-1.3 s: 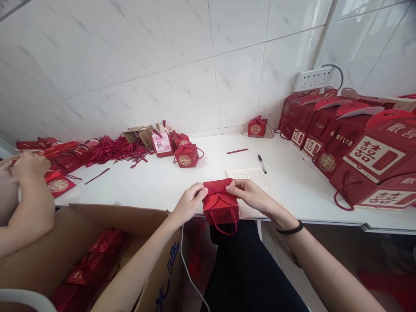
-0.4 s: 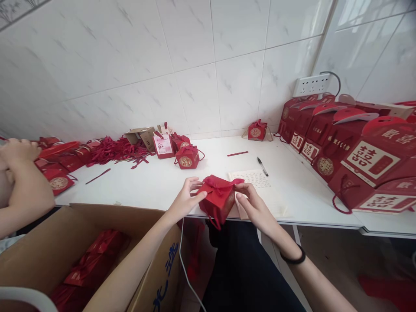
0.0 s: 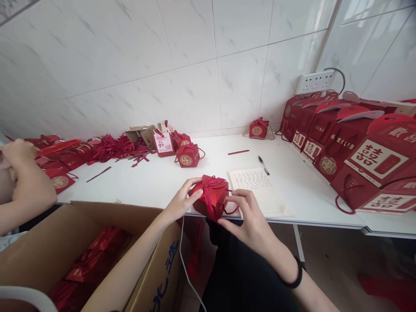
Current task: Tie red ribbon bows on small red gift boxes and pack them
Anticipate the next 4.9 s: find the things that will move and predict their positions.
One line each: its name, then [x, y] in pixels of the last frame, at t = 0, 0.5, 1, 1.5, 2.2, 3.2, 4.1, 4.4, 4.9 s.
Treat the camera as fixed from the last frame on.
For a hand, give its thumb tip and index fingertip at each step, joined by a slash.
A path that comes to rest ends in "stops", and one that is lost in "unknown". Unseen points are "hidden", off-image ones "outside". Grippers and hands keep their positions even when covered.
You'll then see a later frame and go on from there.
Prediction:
left hand: [201, 189]/[203, 179] [203, 192]/[211, 182] [201, 193]/[204, 192] [202, 189]/[200, 195] [205, 189]/[202, 194] [203, 196]/[201, 195] [209, 189]/[207, 192] [208, 189]/[204, 192] [203, 191]/[204, 186]
right hand: [223, 216]/[225, 201] [208, 211]/[201, 212] [220, 209]/[216, 200] [208, 210]/[207, 200] stops

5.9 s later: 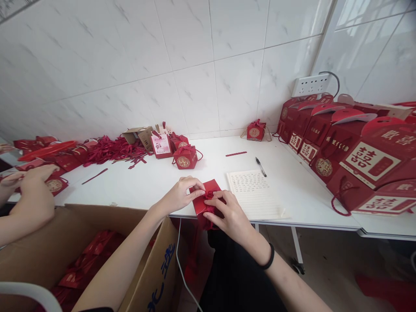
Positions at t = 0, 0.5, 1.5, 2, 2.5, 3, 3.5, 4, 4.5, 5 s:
left hand: [205, 191]/[203, 193] [204, 190]/[200, 195] [206, 198]/[199, 200] [208, 197]/[201, 201] [205, 191]/[200, 195] [207, 191]/[202, 195] [203, 191]/[201, 192] [198, 191]/[194, 199] stops
right hand: [206, 212]/[205, 203] [206, 212]/[205, 203] [206, 213]/[205, 203] [205, 213]/[205, 203] [206, 213]/[205, 203] [206, 213]/[205, 204] [206, 212]/[205, 204] [205, 218]/[204, 208] [207, 184]/[218, 192] [214, 184]/[223, 193]

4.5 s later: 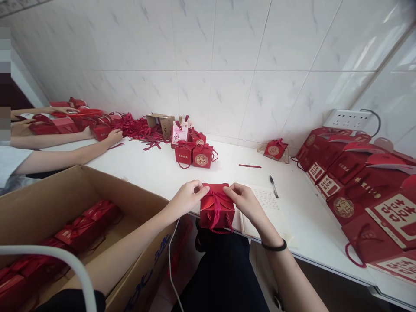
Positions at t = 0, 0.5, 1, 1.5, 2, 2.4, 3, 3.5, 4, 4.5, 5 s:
small red gift box with ribbon bow: [217, 206] [219, 207] [220, 205] [221, 208] [223, 207] [224, 207] [224, 206] [224, 205] [225, 204] [223, 204] [237, 203]
left hand: [210, 187]/[202, 195] [211, 189]/[202, 198] [213, 191]/[203, 198] [214, 189]/[204, 197] [214, 189]/[205, 198] [216, 189]/[206, 197] [215, 202]/[207, 204] [214, 202]/[209, 204] [204, 203]/[202, 203] [219, 216]/[214, 173] [219, 196]/[219, 194]
right hand: [222, 186]/[229, 197] [229, 188]/[233, 199] [217, 216]/[208, 210] [235, 206]/[231, 214] [231, 189]/[237, 200] [232, 190]/[239, 198] [239, 198]/[242, 207] [239, 203]/[241, 218] [242, 223]/[242, 239] [227, 218]/[234, 179] [239, 222]/[263, 195]

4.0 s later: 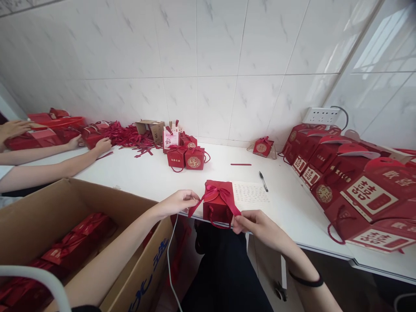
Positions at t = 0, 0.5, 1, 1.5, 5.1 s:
small red gift box with ribbon bow: [218, 202] [217, 203] [228, 198] [234, 206] [117, 234]
left hand: [198, 203]/[197, 204] [214, 214]/[207, 174] [212, 194]/[211, 192] [238, 231]/[246, 195] [123, 242]/[112, 239]
right hand: [235, 217]/[237, 233] [222, 216]/[226, 178] [232, 217]/[250, 188] [236, 221]/[256, 187] [263, 176]/[265, 181]

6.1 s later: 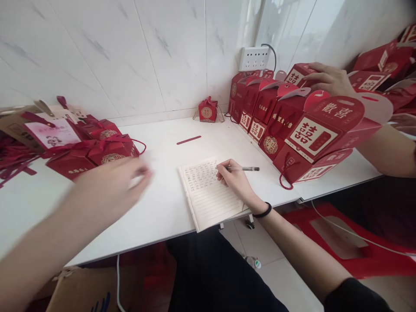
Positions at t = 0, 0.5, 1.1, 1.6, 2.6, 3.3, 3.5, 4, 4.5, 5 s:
small red gift box with ribbon bow: [114, 153] [114, 153] [114, 153] [114, 153] [108, 159] [151, 212] [165, 228] [170, 234] stops
left hand: [166, 158]/[166, 164] [213, 169]/[209, 163] [215, 174]/[210, 162] [215, 173]/[211, 162] [149, 140]/[128, 127] [124, 247]/[122, 195] [141, 281]/[136, 212] [135, 235]/[150, 217] [152, 237]/[157, 217] [153, 219]/[150, 227]
right hand: [218, 166]/[221, 169] [216, 172]/[227, 178] [220, 177]/[230, 181] [221, 176]/[231, 180] [239, 163]/[240, 145] [246, 158]/[242, 153] [213, 208]/[206, 194] [172, 209]/[163, 195] [163, 200]/[174, 202] [175, 216]/[191, 225]

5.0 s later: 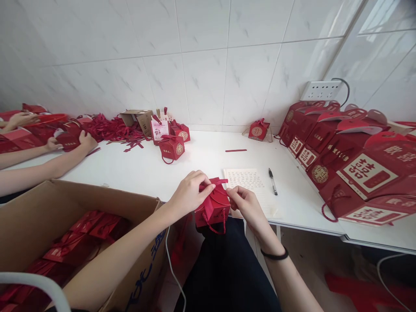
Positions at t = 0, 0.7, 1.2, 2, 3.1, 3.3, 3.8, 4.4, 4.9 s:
small red gift box with ribbon bow: [213, 205] [213, 203] [215, 196] [214, 204] stops
right hand: [226, 188]/[232, 200] [226, 208]/[232, 223] [204, 215]/[200, 211] [227, 184]/[222, 182] [226, 181]/[220, 180] [219, 181]/[218, 181] [226, 177]/[217, 175] [228, 183]/[221, 183] [225, 185]/[218, 183]

